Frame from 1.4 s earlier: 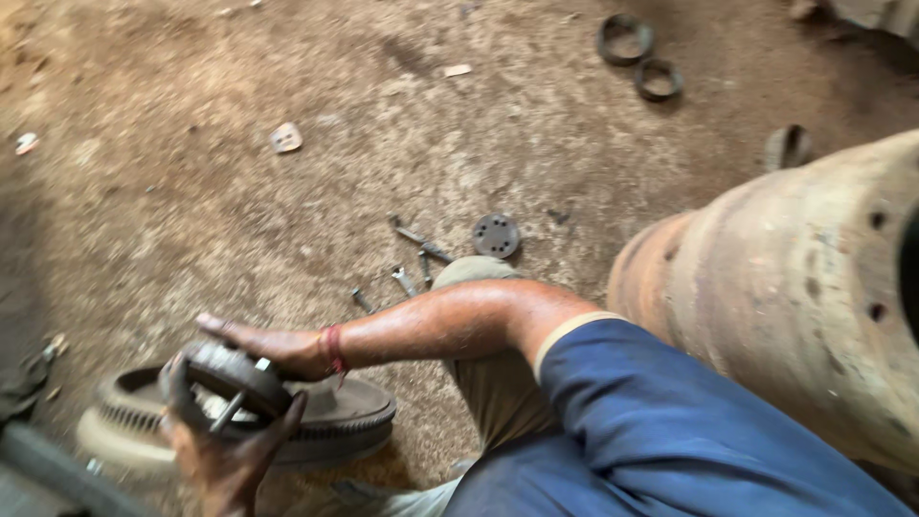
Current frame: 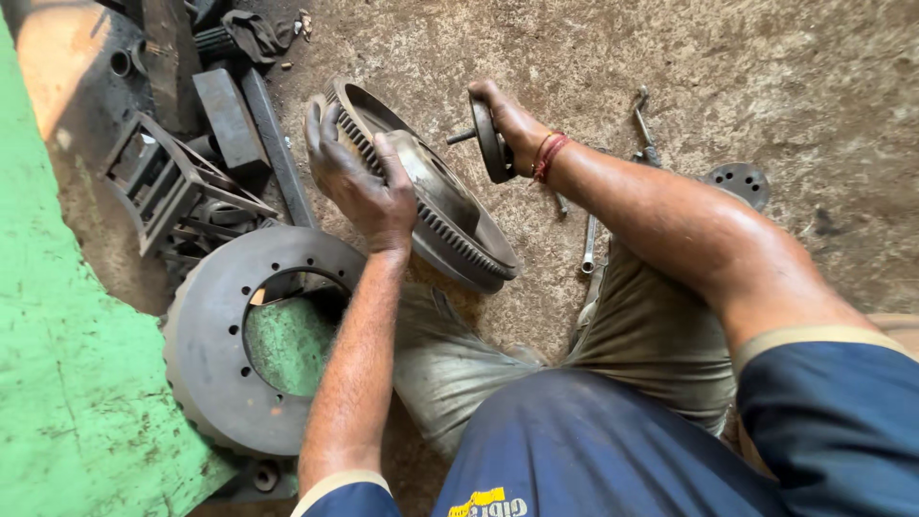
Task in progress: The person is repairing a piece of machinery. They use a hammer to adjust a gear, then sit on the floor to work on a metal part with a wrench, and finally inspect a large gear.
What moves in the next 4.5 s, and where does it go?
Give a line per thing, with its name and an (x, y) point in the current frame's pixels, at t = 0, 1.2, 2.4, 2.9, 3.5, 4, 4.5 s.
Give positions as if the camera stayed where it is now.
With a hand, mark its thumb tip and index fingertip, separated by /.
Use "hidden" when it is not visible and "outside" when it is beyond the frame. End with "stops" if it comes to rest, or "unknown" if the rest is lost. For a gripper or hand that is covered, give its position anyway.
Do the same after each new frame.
round metal disc with center bolt: (488, 136) (460, 176) (452, 171) (459, 170) (455, 166) (457, 159) (455, 158)
small shiny nut: hidden hidden (398, 160) (421, 166) (413, 161) hidden hidden
left hand: (376, 136)/(333, 111) (371, 155)/(361, 135) (403, 161)/(401, 144) (428, 156)/(427, 142) (419, 151)/(412, 136) (373, 160)/(352, 134) (383, 159)/(388, 142)
right hand: (473, 83)/(475, 122) (437, 142)/(436, 147) (429, 131)/(431, 135) (434, 129)/(436, 144) (429, 127)/(427, 138) (422, 128)/(444, 108) (437, 137)/(423, 113)

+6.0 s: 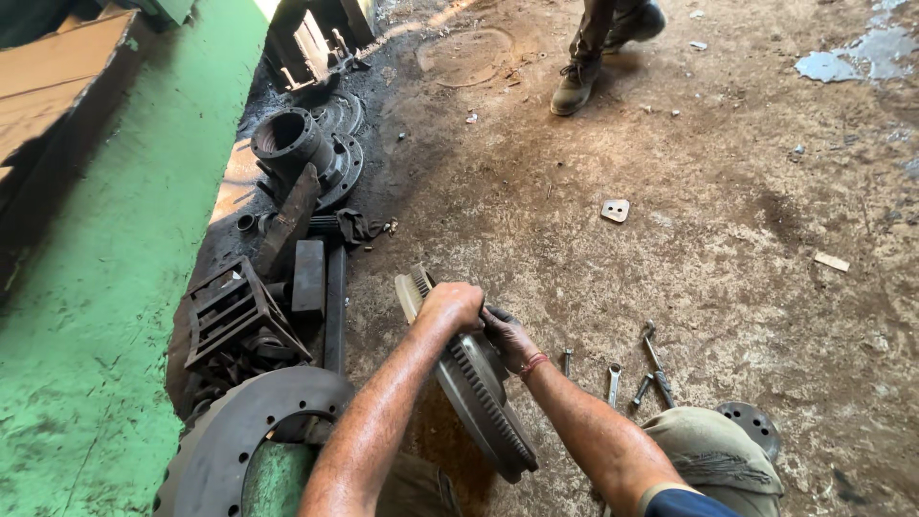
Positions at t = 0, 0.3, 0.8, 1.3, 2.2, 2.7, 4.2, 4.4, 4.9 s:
large toothed flywheel: (467, 376) (468, 374) (468, 381) (457, 367) (456, 368) (461, 371) (467, 364) (472, 360) (483, 339)
small shiny nut: hidden hidden hidden hidden hidden hidden (461, 275) (417, 277) hidden
left hand: (474, 326)/(467, 316) (472, 321)/(468, 308) (477, 301)/(474, 300) (460, 346)/(455, 317) (466, 330)/(463, 321) (466, 330)/(469, 319) (479, 262)/(485, 257) (408, 278)/(421, 272) (472, 354)/(469, 350)
right hand: (479, 301)/(467, 298) (471, 303)/(464, 300) (457, 316)/(451, 310) (458, 322)/(457, 331) (459, 321)/(454, 305) (453, 318)/(450, 305) (464, 317)/(458, 308) (465, 316)/(457, 310) (484, 314)/(473, 325)

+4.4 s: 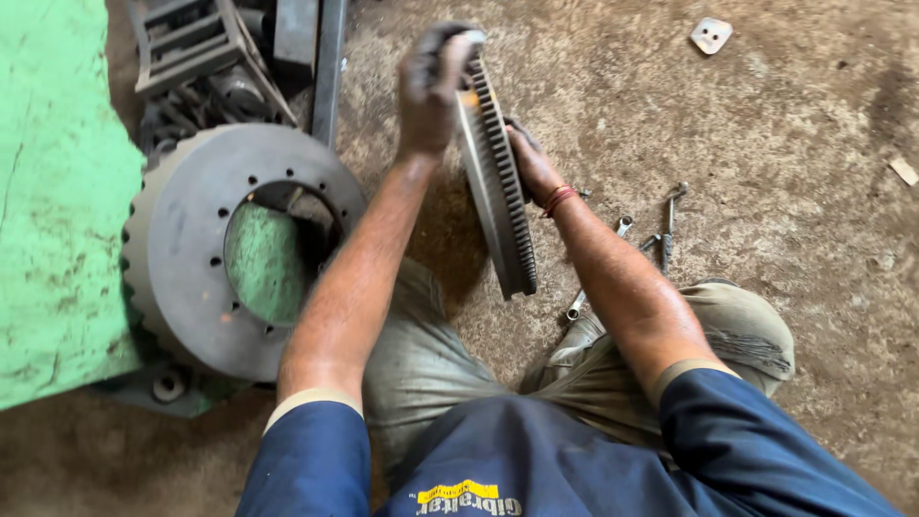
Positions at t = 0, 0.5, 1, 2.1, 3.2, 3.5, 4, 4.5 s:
large toothed flywheel: (492, 172) (510, 152) (507, 154) (473, 167) stops
left hand: (463, 34)/(478, 32) (494, 166)/(489, 161) (494, 164)/(500, 159) (481, 197)/(482, 192) (480, 199)/(480, 178) (477, 189)/(475, 176) stops
right hand: (501, 118)/(490, 109) (521, 122)/(502, 132) (525, 129)/(506, 139) (505, 130)/(503, 119) (507, 132)/(510, 123) stops

